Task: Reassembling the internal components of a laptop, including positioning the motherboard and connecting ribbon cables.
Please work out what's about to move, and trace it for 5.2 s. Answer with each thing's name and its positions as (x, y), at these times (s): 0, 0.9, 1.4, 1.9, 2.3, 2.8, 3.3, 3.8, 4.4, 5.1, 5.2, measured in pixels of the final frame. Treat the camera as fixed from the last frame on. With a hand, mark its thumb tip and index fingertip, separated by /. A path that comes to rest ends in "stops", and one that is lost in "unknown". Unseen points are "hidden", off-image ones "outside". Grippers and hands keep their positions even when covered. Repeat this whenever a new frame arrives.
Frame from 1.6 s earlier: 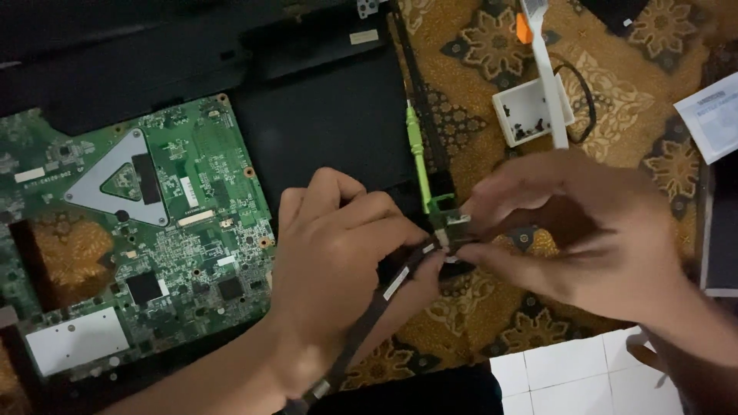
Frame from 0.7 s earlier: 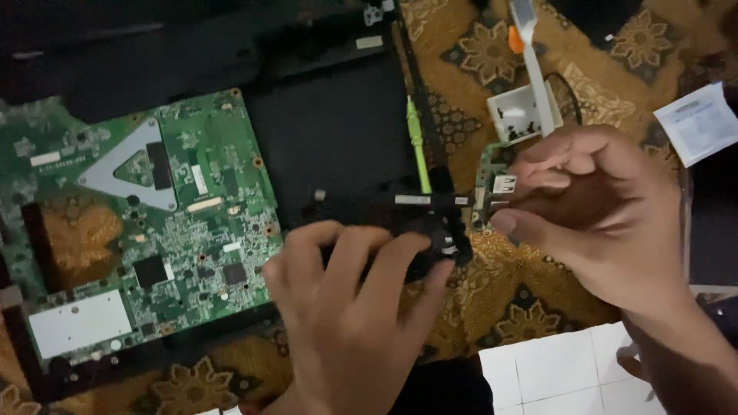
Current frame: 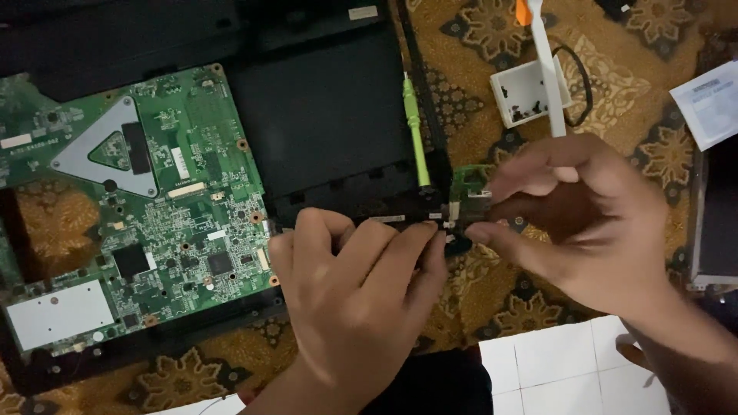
small green USB daughterboard: (470, 198) (461, 201) (457, 203) (455, 204) stops
left hand: (443, 229)/(429, 229) (428, 223)/(424, 248) (418, 219)/(418, 267) (406, 220)/(410, 285) (419, 220)/(417, 273) (426, 216)/(419, 255) (414, 224)/(422, 258) (403, 222)/(411, 272) (421, 228)/(424, 242) (418, 225)/(423, 249) (425, 232)/(425, 243)
right hand: (482, 231)/(508, 177) (483, 236)/(510, 181) (483, 233)/(512, 186) (477, 231)/(508, 184) (479, 229)/(504, 178) (469, 229)/(497, 179) (468, 227)/(493, 181) (466, 225)/(495, 178) (463, 229)/(491, 172) (461, 225)/(477, 170) (460, 226)/(478, 170)

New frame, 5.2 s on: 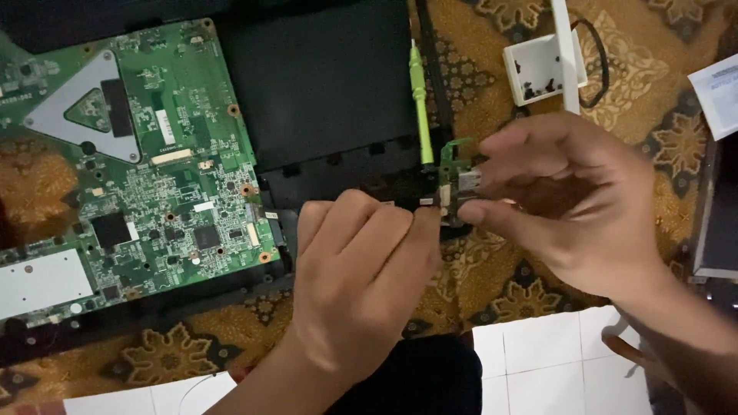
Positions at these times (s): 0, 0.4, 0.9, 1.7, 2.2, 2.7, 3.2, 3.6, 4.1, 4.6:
black ribbon cable with white labels: (381, 202) (379, 202) (352, 203) (404, 199) (407, 200) (406, 199) (411, 201) (404, 206) (364, 211) (360, 183)
left hand: (430, 211)/(430, 223) (422, 213)/(429, 232) (425, 212)/(418, 218) (420, 202)/(414, 226) (414, 201)/(410, 242) (404, 200)/(409, 238) (409, 196)/(394, 271) (424, 215)/(421, 239) (346, 229)/(336, 221) (184, 246)/(185, 208)
right hand: (466, 207)/(490, 147) (470, 211)/(495, 172) (460, 201)/(479, 156) (462, 192)/(478, 148) (454, 195)/(465, 152) (461, 198)/(465, 154) (458, 203)/(461, 166) (459, 212)/(455, 164) (462, 215)/(457, 144) (401, 226)/(386, 169)

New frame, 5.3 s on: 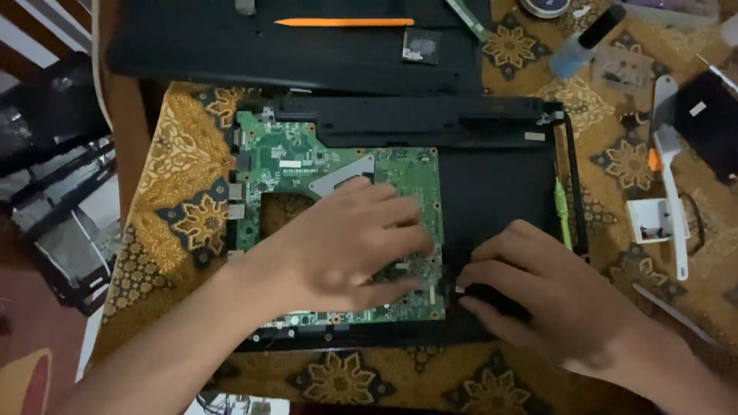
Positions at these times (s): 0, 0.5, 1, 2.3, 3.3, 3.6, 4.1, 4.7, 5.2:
small green USB daughterboard: hidden hidden (589, 289) (601, 304) (593, 293) (590, 291) (582, 285) (581, 279) (589, 285)
black ribbon cable with white labels: (490, 297) (489, 303) (511, 281) (524, 292) (515, 298) (555, 293) (510, 293) (510, 289) (520, 288)
lime green screwdriver: (562, 212) (562, 212) (562, 212) (562, 212) (566, 192) (563, 215) stops
left hand: (423, 282)/(416, 253) (427, 326)/(451, 220) (432, 313)/(462, 240) (593, 278)/(590, 212) (571, 237)/(542, 241) (549, 308)/(532, 268) (490, 323)/(500, 285) (475, 312)/(485, 284) (503, 303)/(505, 287)
right hand: (470, 306)/(455, 283) (473, 314)/(456, 293) (601, 291)/(589, 246) (607, 336)/(596, 285) (604, 326)/(590, 286) (602, 326)/(590, 273) (600, 316)/(582, 271) (600, 314)/(582, 265) (596, 317)/(593, 264)

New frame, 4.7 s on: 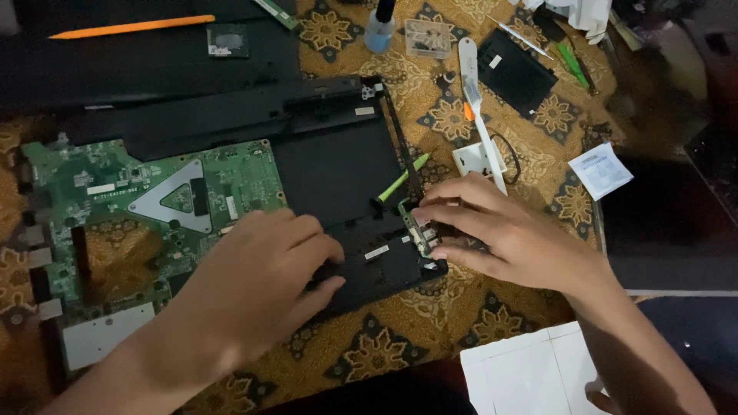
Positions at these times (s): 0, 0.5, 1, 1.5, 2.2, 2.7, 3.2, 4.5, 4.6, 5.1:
small green USB daughterboard: (417, 229) (425, 233) (425, 236) (426, 238) (424, 240) (431, 244) (432, 241) hidden hidden hidden
black ribbon cable with white labels: (363, 257) (366, 253) (379, 253) (407, 260) (405, 246) hidden hidden (323, 277) (324, 275) (323, 285)
left hand: (338, 288)/(344, 259) (352, 272)/(350, 256) (420, 283)/(415, 256) (426, 294)/(419, 260) (403, 268)/(392, 263) (421, 277)/(429, 247) (419, 291)/(435, 242) (266, 290)/(278, 256) (266, 302)/(270, 265) (257, 319)/(255, 260)
right hand: (440, 256)/(415, 217) (439, 259)/(420, 214) (439, 257)/(423, 214) (440, 265)/(423, 221) (439, 263)/(425, 224) (438, 265)/(429, 224) (436, 289)/(447, 235) (329, 294)/(309, 263) (313, 294)/(300, 264) (321, 296)/(299, 276)

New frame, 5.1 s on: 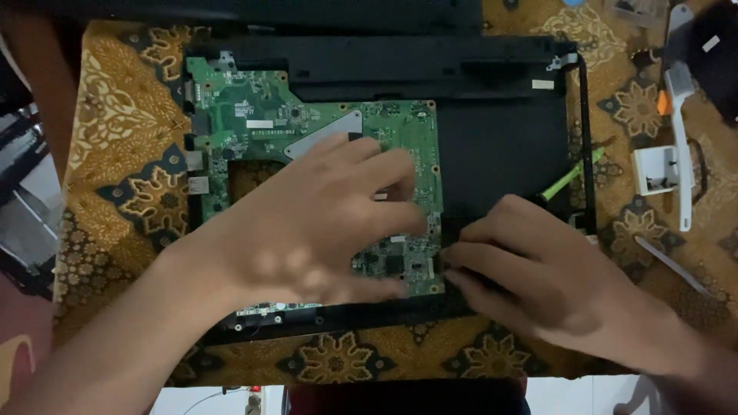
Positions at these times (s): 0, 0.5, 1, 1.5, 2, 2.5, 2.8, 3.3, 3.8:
black ribbon cable with white labels: (467, 277) (482, 278) (479, 281) (475, 283) (477, 282) (482, 288) (483, 285) (482, 284) (482, 279)
left hand: (402, 300)/(406, 236) (413, 330)/(427, 286) (428, 320)/(431, 286) (426, 318)/(428, 280) (422, 311)/(423, 277) (422, 307)/(429, 276) (425, 305)/(430, 278) (425, 311)/(431, 276) (422, 314)/(438, 265)
right hand: (460, 287)/(443, 261) (456, 286)/(442, 260) (455, 291)/(440, 259) (445, 287)/(437, 260) (446, 281)/(438, 258) (444, 286)/(439, 268) (446, 282)/(443, 260) stops

